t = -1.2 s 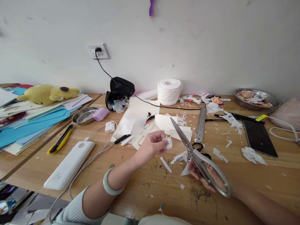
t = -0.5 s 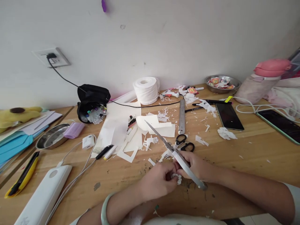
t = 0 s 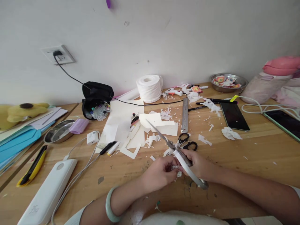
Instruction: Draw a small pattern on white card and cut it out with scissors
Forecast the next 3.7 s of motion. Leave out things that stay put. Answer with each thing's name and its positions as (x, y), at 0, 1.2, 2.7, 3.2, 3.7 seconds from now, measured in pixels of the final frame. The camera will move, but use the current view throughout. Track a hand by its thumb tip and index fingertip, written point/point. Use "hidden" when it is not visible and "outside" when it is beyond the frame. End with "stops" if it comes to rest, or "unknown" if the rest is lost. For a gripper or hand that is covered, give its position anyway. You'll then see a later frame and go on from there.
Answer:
large silver scissors: (175, 151) (181, 142) hidden hidden (179, 152)
small patterned white card cutout: (177, 171) (174, 157) (149, 136) stops
left hand: (178, 174)/(179, 174) (179, 157)/(173, 162) (152, 134)/(148, 139) stops
right hand: (177, 172)/(177, 164) (176, 157)/(181, 157) unknown

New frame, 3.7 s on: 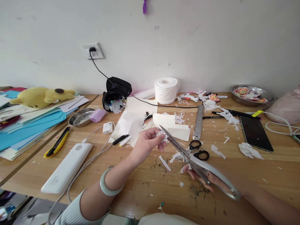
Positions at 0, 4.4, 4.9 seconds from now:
large silver scissors: (191, 157) (190, 150) (190, 149)
small patterned white card cutout: (162, 136) (166, 140) (168, 140)
left hand: (167, 135)/(161, 140) (170, 138)/(164, 144) (172, 139)/(168, 145)
right hand: (206, 175)/(183, 172) (198, 157)/(182, 168) (192, 149)/(182, 167)

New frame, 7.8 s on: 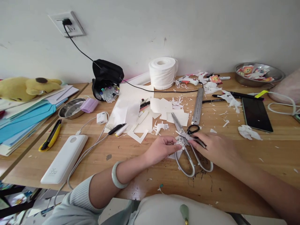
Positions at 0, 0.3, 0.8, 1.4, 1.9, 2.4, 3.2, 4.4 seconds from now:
right hand: (190, 141)/(194, 139) (186, 152)/(184, 153) (215, 139)/(217, 150) outside outside outside unknown

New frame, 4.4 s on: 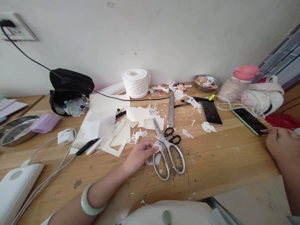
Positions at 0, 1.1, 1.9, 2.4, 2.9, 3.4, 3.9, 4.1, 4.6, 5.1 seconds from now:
right hand: (271, 130)/(269, 134) (271, 130)/(265, 133) stops

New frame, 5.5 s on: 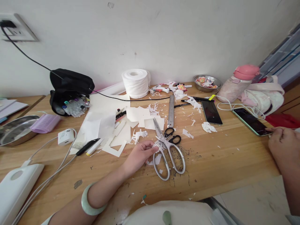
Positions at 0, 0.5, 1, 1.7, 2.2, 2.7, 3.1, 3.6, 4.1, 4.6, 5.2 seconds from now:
right hand: (274, 130)/(268, 132) (274, 130)/(267, 131) (271, 130)/(266, 131) (168, 142)/(168, 143) (161, 148)/(162, 150) (161, 146)/(163, 149) stops

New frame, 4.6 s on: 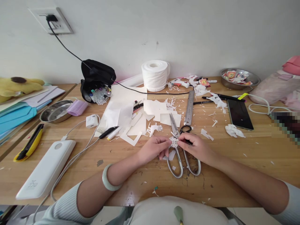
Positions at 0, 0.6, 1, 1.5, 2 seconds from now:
left hand: (175, 142)/(170, 151) (178, 145)/(173, 146) (176, 144)/(171, 148) stops

